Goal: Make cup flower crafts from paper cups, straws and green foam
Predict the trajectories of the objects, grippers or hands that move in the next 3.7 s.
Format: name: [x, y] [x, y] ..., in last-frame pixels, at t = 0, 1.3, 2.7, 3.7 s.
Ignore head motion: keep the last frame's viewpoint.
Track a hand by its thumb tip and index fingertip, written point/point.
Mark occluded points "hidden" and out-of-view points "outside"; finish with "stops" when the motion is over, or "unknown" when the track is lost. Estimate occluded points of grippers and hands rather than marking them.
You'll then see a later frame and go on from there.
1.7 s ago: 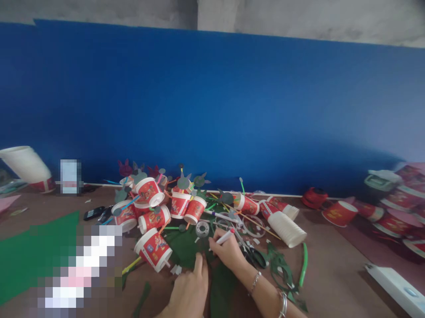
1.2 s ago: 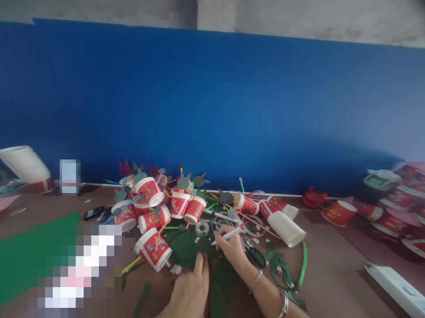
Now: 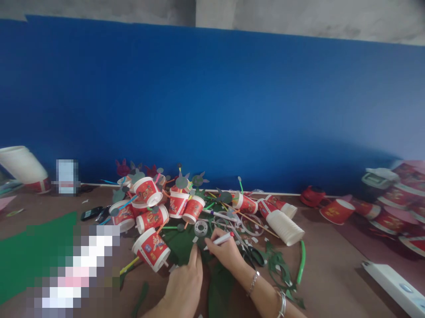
left hand: [187, 268]/[199, 248] [186, 266]/[199, 246] [199, 281]/[210, 268] [191, 273]/[203, 264]
right hand: [207, 240]/[213, 247] [207, 241]/[213, 247] [218, 235]/[224, 242] [209, 239]/[216, 246]

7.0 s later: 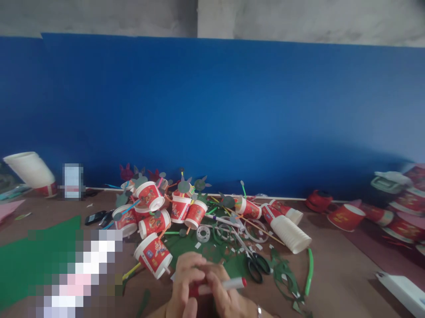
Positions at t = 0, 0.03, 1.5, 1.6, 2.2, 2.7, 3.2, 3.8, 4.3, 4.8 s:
red paper cup with yellow and orange straws: [153, 254] [153, 254] [217, 226] [222, 222] [222, 247] [221, 250] [218, 245] [218, 240] [217, 245] [216, 247]
left hand: [194, 296]/[202, 284] [191, 292]/[200, 277] [197, 218]/[197, 207] [188, 213]/[188, 214] [203, 217]/[210, 220] [208, 219]/[210, 227] [206, 220]/[207, 225] [201, 215]/[204, 215] [202, 216]/[205, 217] [207, 223]/[204, 225]

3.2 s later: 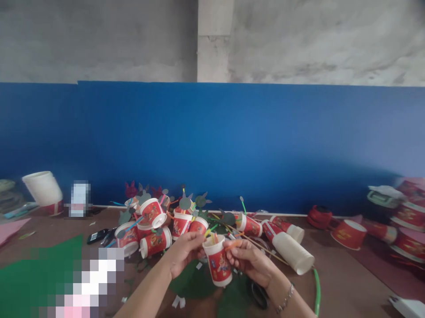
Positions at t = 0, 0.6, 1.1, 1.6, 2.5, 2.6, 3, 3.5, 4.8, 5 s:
red paper cup with yellow and orange straws: [218, 261] [218, 255] [217, 260] [216, 263] [221, 260] [222, 261] [222, 263] [224, 263] [220, 269] [219, 267]
left hand: [206, 235]/[207, 241] [202, 231]/[204, 230] [203, 232]/[205, 233] [207, 239]/[205, 242] [209, 241]/[202, 245] [209, 242]/[203, 246] [209, 242]/[203, 246] [210, 244]/[206, 245] stops
right hand: [231, 251]/[225, 247] [233, 246]/[230, 245] [237, 249]/[231, 247] [232, 251]/[232, 254] [234, 241]/[236, 244] [234, 241]/[236, 244] [234, 242]/[235, 243] [233, 243]/[235, 245] [229, 250]/[231, 253] [229, 252]/[230, 248]

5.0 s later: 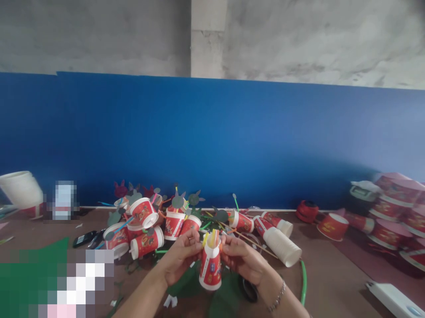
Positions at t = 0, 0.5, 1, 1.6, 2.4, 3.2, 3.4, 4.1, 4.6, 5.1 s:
red paper cup with yellow and orange straws: [211, 265] [212, 263] [210, 252] [206, 246] [216, 259] [215, 259] [216, 262] [209, 252] [212, 257] [203, 248]
left hand: [204, 246]/[198, 243] [206, 247]/[198, 244] [202, 237]/[204, 234] [215, 260]/[209, 237] [218, 286]/[216, 252] [220, 279]/[207, 230] [219, 286]/[209, 231] [218, 265]/[205, 228] [221, 279]/[213, 234] [211, 248]/[204, 230]
right hand: [221, 249]/[222, 245] [221, 250]/[227, 245] [222, 237]/[224, 240] [218, 242]/[220, 229] [221, 241]/[225, 250] [218, 245]/[216, 245] [220, 255]/[213, 260] [225, 229]/[220, 230] [218, 246]/[217, 254] [230, 224]/[224, 224]

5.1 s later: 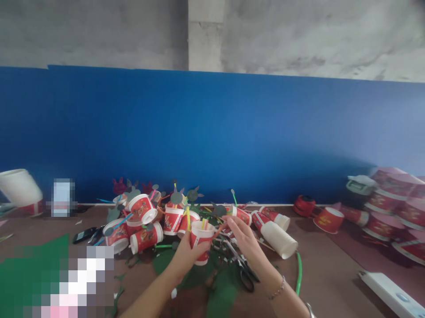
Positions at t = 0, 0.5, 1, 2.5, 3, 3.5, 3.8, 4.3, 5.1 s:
red paper cup with yellow and orange straws: [201, 242] [186, 253] [170, 262] [163, 272] stops
thin white tape roll: hidden hidden hidden hidden hidden [219, 235] [215, 239] [211, 240] [209, 237]
left hand: [210, 242]/[202, 225] [192, 245]/[181, 228] [178, 260]/[173, 231] [210, 260]/[216, 275] [209, 258]/[215, 268] [205, 253]/[202, 233] [208, 255]/[209, 236] [205, 249]/[205, 253] [201, 246]/[203, 248]
right hand: [228, 218]/[222, 219] [211, 261]/[207, 257] [209, 266]/[207, 256] [247, 239]/[243, 241] [241, 227]/[243, 235] [229, 240]/[231, 242] [223, 248]/[222, 252] [213, 250]/[218, 264] [212, 245]/[218, 260]

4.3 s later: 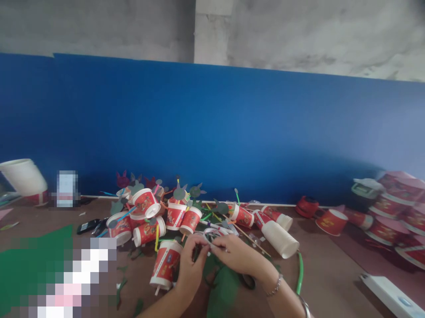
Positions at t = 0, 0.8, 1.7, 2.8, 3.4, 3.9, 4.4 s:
red paper cup with yellow and orange straws: [167, 264] [167, 264] [167, 264] [173, 264] [192, 263] [194, 268] [200, 279]
thin white tape roll: [213, 237] [212, 233] [225, 231] hidden hidden hidden hidden
left hand: [207, 245]/[208, 249] [204, 242]/[205, 244] [193, 217]/[193, 226] [170, 207]/[169, 202] [195, 240]/[194, 237] [197, 239]/[197, 240] [199, 253]/[201, 250]
right hand: [215, 247]/[220, 260] [215, 241]/[221, 256] [232, 231]/[228, 231] [193, 253]/[188, 233] [209, 249]/[195, 235] [208, 248]/[201, 236] [207, 247]/[204, 252]

